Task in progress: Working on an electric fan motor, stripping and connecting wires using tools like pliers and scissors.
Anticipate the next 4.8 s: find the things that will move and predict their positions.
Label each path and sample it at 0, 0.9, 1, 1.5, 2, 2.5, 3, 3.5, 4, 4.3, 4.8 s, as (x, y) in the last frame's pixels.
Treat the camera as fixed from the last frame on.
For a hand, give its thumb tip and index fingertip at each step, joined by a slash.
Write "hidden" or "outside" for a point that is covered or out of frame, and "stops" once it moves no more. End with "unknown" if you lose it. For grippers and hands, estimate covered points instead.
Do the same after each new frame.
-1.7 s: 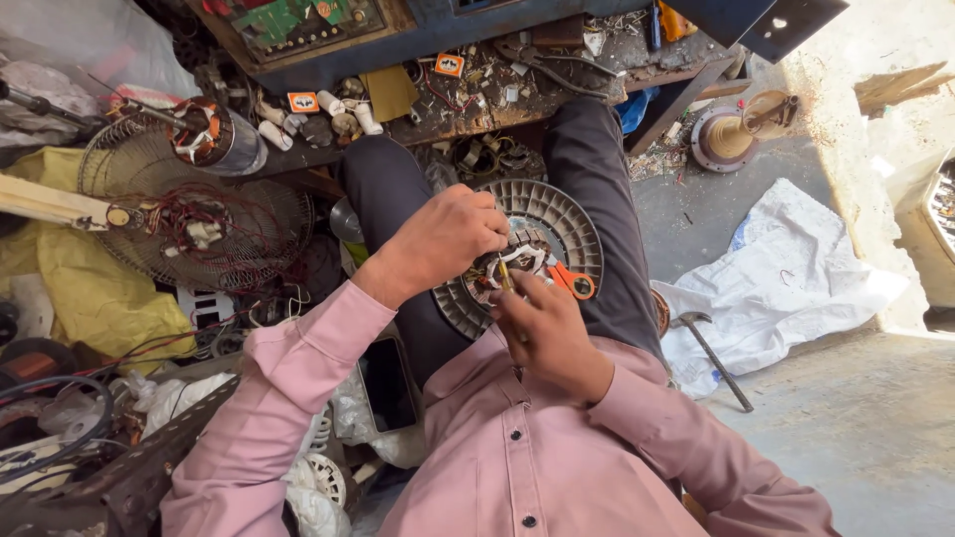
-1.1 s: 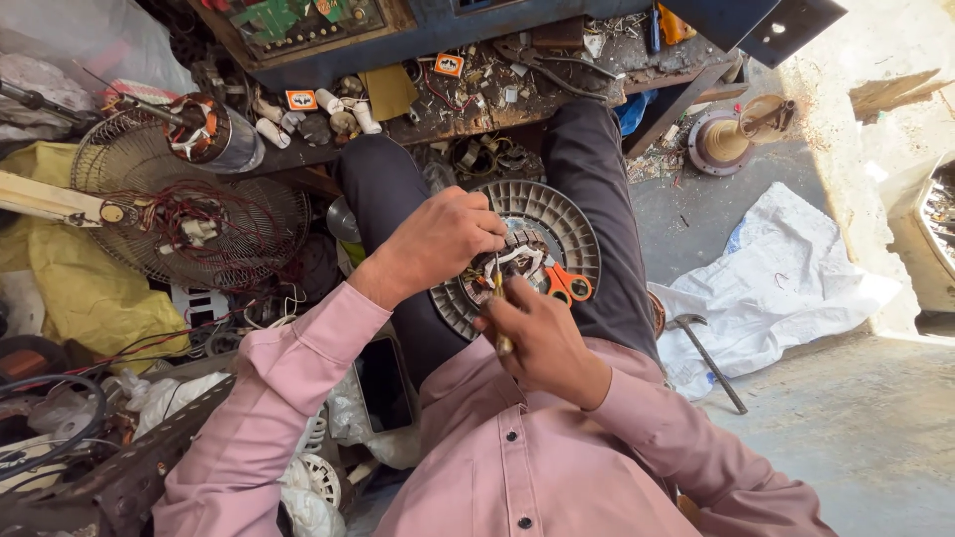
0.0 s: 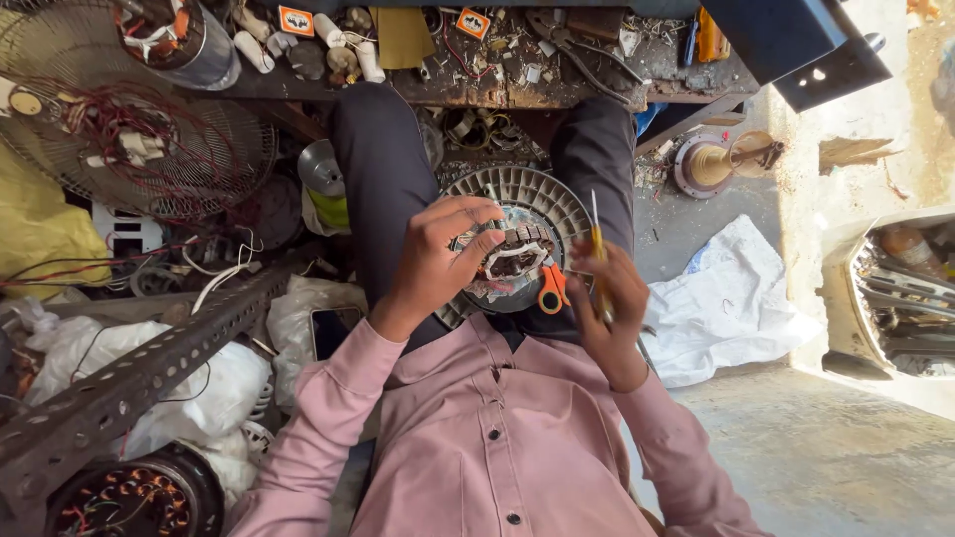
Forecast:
yellow-handled screwdriver: (598, 251) (556, 232) (556, 232) (555, 230) (555, 229) (552, 230) (603, 237) (581, 263) (568, 306) (538, 309) (532, 306)
fan motor stator with shaft: (510, 254) (506, 252) (507, 251) (511, 248) (509, 241) (505, 246) (503, 259) (494, 261) stops
left hand: (502, 235)/(500, 217) (505, 232)/(496, 217) (502, 230)/(495, 219) (501, 230)/(497, 223) (509, 255)/(497, 210) (498, 254)/(488, 202) (499, 264)/(462, 206) (503, 273)/(454, 216) (511, 263)/(466, 211) stops
right hand: (571, 282)/(575, 272) (528, 256)/(535, 240) (528, 256)/(535, 240) (527, 256)/(533, 240) (527, 254)/(535, 240) (526, 254)/(532, 239) (571, 272)/(576, 244) (569, 280)/(575, 239) (580, 315)/(580, 286) (540, 325)/(534, 292) (537, 324)/(526, 291)

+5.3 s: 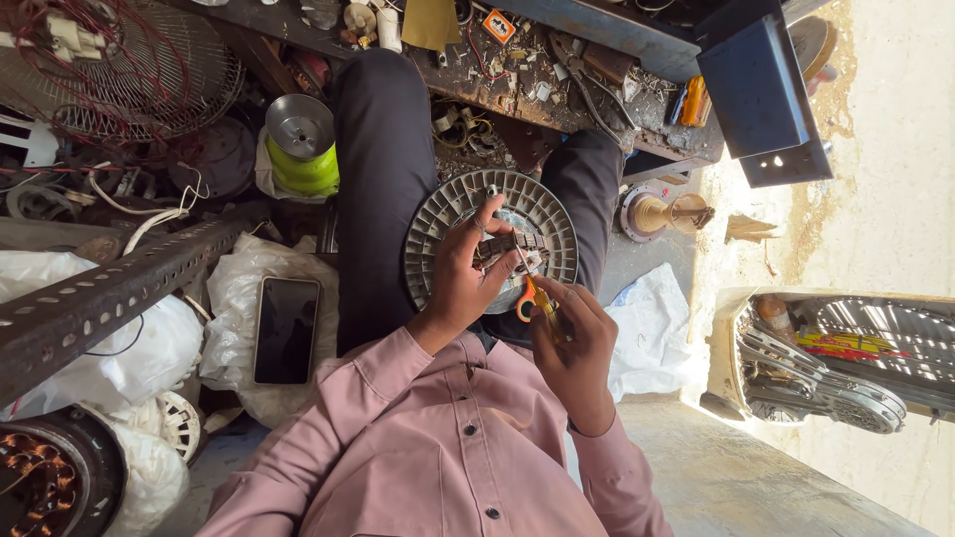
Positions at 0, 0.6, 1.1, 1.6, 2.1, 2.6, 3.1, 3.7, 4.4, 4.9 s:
yellow-handled screwdriver: (542, 298) (543, 279) (548, 280) (550, 283) (548, 276) (560, 260) (549, 239) stops
left hand: (521, 252)/(499, 196) (522, 255)/(505, 202) (515, 258)/(517, 234) (505, 262)/(504, 257) (510, 263)/(518, 245) (513, 257)/(512, 248) (509, 259)/(523, 247) stops
right hand: (538, 309)/(538, 276) (540, 290)/(533, 256) (542, 293)/(532, 259) (542, 293)/(531, 261) (544, 289)/(533, 259) (571, 276)/(566, 250) (557, 248)/(543, 230) (553, 235)/(540, 230) (552, 241)/(536, 233) (551, 252)/(545, 245)

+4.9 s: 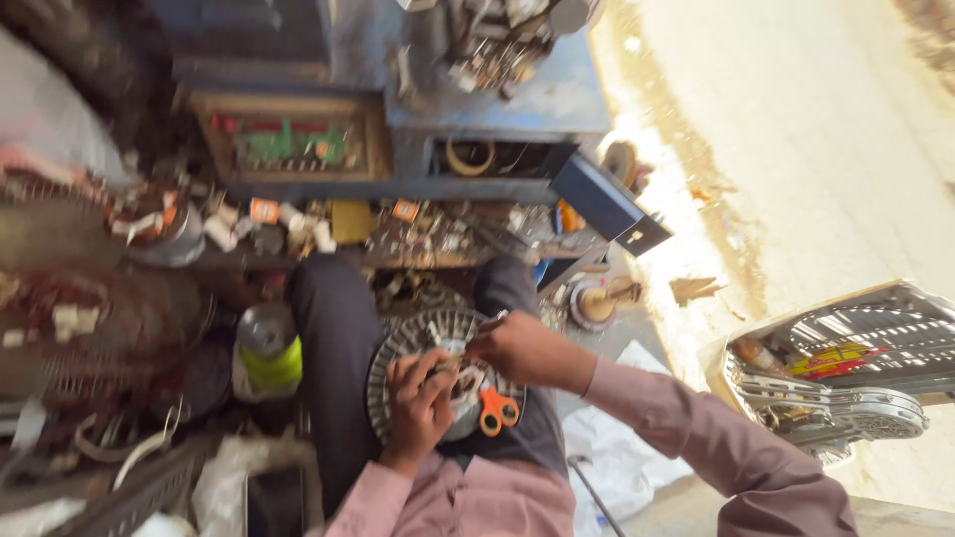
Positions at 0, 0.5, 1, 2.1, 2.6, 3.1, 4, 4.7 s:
yellow-handled screwdriver: (469, 355) (478, 352) (478, 355) (464, 346) (479, 330) (469, 343) (466, 351) (460, 359)
left hand: (449, 377)/(454, 373) (454, 376)/(460, 364) (453, 372)/(457, 360) (446, 370)/(451, 357) (444, 363)/(446, 351) (447, 370)/(452, 357) (448, 367)/(437, 343) (448, 367)/(437, 352)
right hand: (479, 364)/(473, 360) (487, 361)/(484, 360) (487, 363)/(485, 361) (480, 351)/(476, 351) (486, 342)/(477, 334) (481, 353)/(473, 351) (480, 356)/(485, 354) (477, 357)/(477, 355)

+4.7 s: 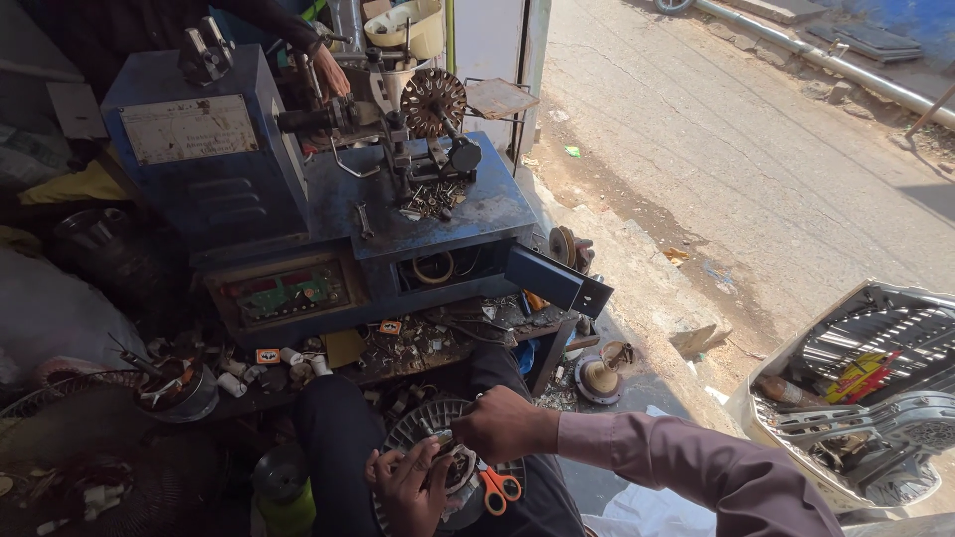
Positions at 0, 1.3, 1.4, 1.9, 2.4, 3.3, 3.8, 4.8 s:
yellow-handled screwdriver: (454, 445) (458, 441) (458, 442) (470, 441) (517, 449) (521, 458) (489, 484) (467, 477)
fan motor stator with shaft: (448, 464) (433, 464) (432, 464) (428, 460) stops
left hand: (447, 457)/(436, 444) (439, 458)/(428, 448) (438, 458)/(428, 449) (436, 455)/(424, 441) (434, 459)/(409, 432) (435, 463)/(389, 424) (425, 459)/(415, 456) (421, 460)/(421, 457)
right hand: (469, 440)/(469, 438) (459, 444)/(456, 441) (461, 444)/(456, 442) (472, 443)/(466, 442) (496, 446)/(502, 455) (511, 467)/(498, 441) (473, 484)/(460, 456) (445, 481)/(429, 455)

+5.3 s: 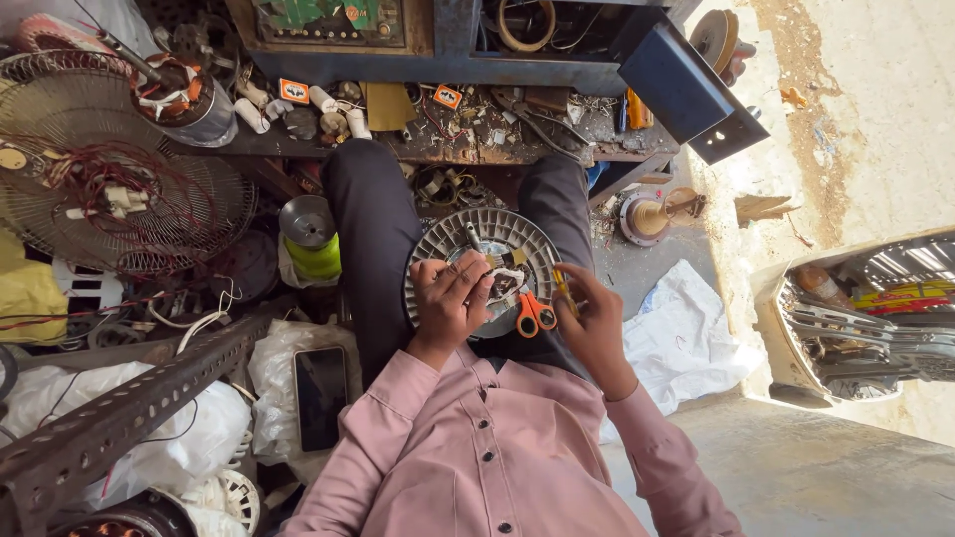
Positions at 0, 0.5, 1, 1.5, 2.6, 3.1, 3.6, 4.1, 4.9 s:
yellow-handled screwdriver: (563, 286) (547, 273) (546, 266) (553, 283) stops
fan motor stator with shaft: (492, 276) (501, 274) (508, 279) (512, 284) (501, 277) (505, 273) (492, 280) (479, 288) (479, 288)
left hand: (491, 277)/(488, 265) (493, 276)/(487, 266) (497, 279)/(489, 268) (501, 279)/(494, 267) (499, 309)/(459, 237) (470, 293)/(473, 231) (471, 291)/(477, 240) (459, 274)/(464, 251) (479, 303)/(465, 273)
right hand: (558, 296)/(555, 266) (546, 285)/(552, 257) (509, 285)/(520, 256) (511, 280)/(523, 264) (585, 303)/(599, 274) (587, 304)/(599, 277) (586, 312)/(603, 279) (601, 255)/(585, 248) (492, 278)/(483, 272)

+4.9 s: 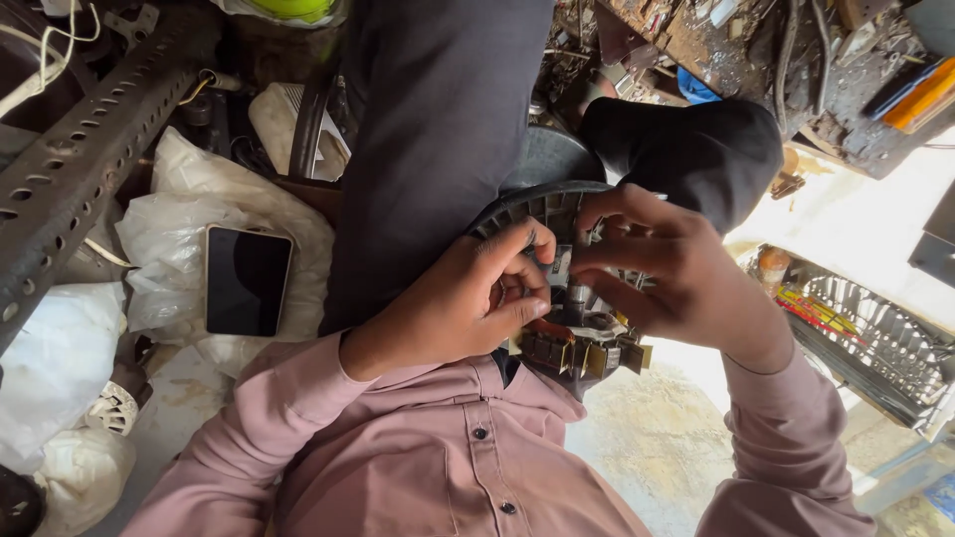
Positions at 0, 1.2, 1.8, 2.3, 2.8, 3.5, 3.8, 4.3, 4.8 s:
fan motor stator with shaft: (576, 348) (576, 348) (576, 348) (576, 348) (601, 286) (594, 282) (614, 291) stops
left hand: (547, 310)/(546, 260) (554, 273)/(568, 259) (551, 338)/(590, 331) (585, 330)/(617, 305) (563, 293)/(588, 220) (553, 330)/(562, 302) (581, 305)/(595, 256) (588, 292)/(623, 223) (600, 306)/(614, 224)
right hand: (583, 287)/(577, 276) (570, 349)/(577, 357) (626, 334)/(636, 326) (620, 223)/(620, 214) (616, 248)/(620, 236) (582, 314)/(590, 305) (589, 301)/(603, 294) (597, 301)/(612, 302) (582, 305)/(599, 304)

